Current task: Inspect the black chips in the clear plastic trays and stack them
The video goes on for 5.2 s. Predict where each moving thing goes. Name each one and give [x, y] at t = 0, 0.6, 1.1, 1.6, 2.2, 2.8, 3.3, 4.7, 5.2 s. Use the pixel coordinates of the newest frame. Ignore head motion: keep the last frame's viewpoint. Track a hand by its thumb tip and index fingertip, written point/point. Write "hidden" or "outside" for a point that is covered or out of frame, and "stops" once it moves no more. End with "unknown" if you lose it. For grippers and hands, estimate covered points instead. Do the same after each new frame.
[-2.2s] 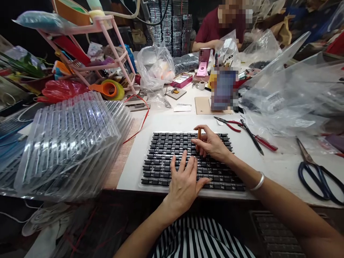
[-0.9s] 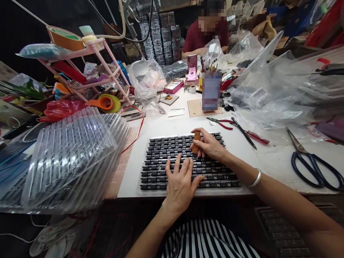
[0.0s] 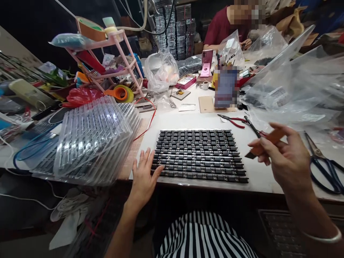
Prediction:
wooden-handled blade tool: [266, 143] [275, 159] [275, 159] [269, 158] [264, 158] [263, 158] [269, 158] hidden [269, 129]
clear ribbed plastic tray lid: [91, 133] [91, 133] [91, 133] [91, 133] [91, 133] [91, 133] [91, 133] [87, 137] [148, 146]
left hand: [162, 166]/[156, 151] [166, 181]/[152, 156] [168, 180]/[154, 156] [178, 178]/[165, 155] [195, 178]/[186, 155] [177, 177]/[163, 155] [165, 179]/[151, 159] [101, 134]/[121, 130] unknown
right hand: [259, 139]/[269, 124] [260, 157]/[281, 149] [259, 158]/[280, 149] [265, 154]/[277, 146] [269, 155]/[277, 146] [268, 156]/[277, 146] [263, 158]/[277, 146] unknown

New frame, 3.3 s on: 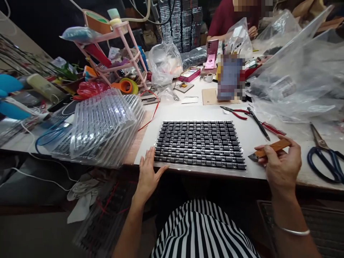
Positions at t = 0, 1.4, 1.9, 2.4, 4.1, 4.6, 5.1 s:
wooden-handled blade tool: [270, 149] hidden [267, 119] [271, 146] stops
clear ribbed plastic tray lid: [101, 122] [97, 123] [151, 134] [199, 143] [193, 148] [193, 148] hidden
clear tray of black chips: hidden hidden hidden [99, 122] [74, 149] [79, 149] [197, 144]
clear ribbed plastic tray lid: hidden hidden hidden [99, 120] [73, 147] [78, 147] [197, 141]
left hand: [166, 164]/[154, 146] [109, 120]/[126, 118] unknown

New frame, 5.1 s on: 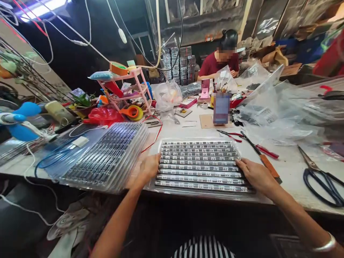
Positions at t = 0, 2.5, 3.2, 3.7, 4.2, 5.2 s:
clear tray of black chips: [200, 165] [196, 164] [196, 165] [197, 164] [197, 164] [204, 172]
clear ribbed plastic tray lid: [200, 163] [319, 142] [312, 142] [284, 138] [252, 151] [206, 169]
left hand: [159, 152]/[158, 161] [163, 156]/[161, 152] [163, 156]/[161, 152] [163, 156]/[162, 153] [150, 154]/[161, 156] [158, 176]/[162, 165]
right hand: [237, 157]/[237, 164] outside outside [333, 192]/[337, 174] unknown

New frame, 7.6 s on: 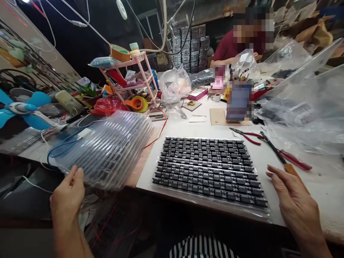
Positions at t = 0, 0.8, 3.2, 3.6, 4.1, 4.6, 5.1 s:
wooden-handled blade tool: [292, 172] [292, 172] [259, 129] [260, 131] [266, 131] [264, 130] [263, 130]
left hand: [82, 169]/[81, 163] [159, 159]/[157, 143] [167, 147]/[166, 135] [167, 146]/[166, 136] [166, 144]/[166, 134] [165, 143]/[165, 135] [191, 181]/[184, 152]
right hand: [273, 176]/[268, 166] [267, 178]/[263, 170] [250, 134]/[257, 125] [251, 134]/[256, 123] [258, 132]/[260, 124] [256, 130]/[258, 125] [256, 129]/[257, 123]

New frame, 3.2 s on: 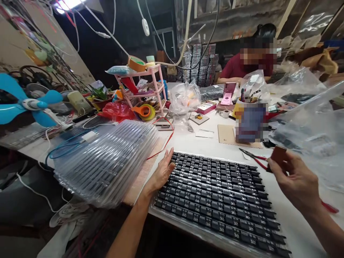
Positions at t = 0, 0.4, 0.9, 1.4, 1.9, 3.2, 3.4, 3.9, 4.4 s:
wooden-handled blade tool: [277, 158] [280, 161] [290, 162] [285, 161] [285, 160] [296, 161] [295, 160] [291, 160] [290, 160]
left hand: [174, 164]/[172, 149] [174, 163]/[173, 149] [174, 160]/[173, 148] [172, 159]/[171, 148] [197, 208]/[192, 173] [207, 215]/[204, 178] [210, 217]/[206, 179] [209, 216]/[208, 182] [204, 211]/[203, 179]
right hand: [266, 162]/[274, 152] [268, 162]/[273, 151] [278, 162]/[279, 154] [275, 160]/[276, 153] [275, 158]/[274, 151] [280, 158]/[280, 149] [279, 158]/[279, 149] [276, 158]/[275, 150] [276, 157]/[272, 150]

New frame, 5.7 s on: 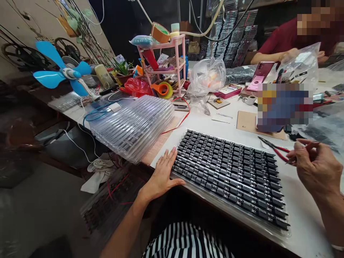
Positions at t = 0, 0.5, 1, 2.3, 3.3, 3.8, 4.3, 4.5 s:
wooden-handled blade tool: [305, 151] [312, 174] [319, 201] [334, 208] outside outside stops
clear ribbed plastic tray lid: [134, 122] [134, 122] [134, 122] [134, 122] hidden [123, 89] [226, 170] [223, 167]
left hand: [186, 182]/[178, 150] [184, 180]/[174, 148] [180, 172]/[175, 146] [206, 183]/[211, 162] unknown

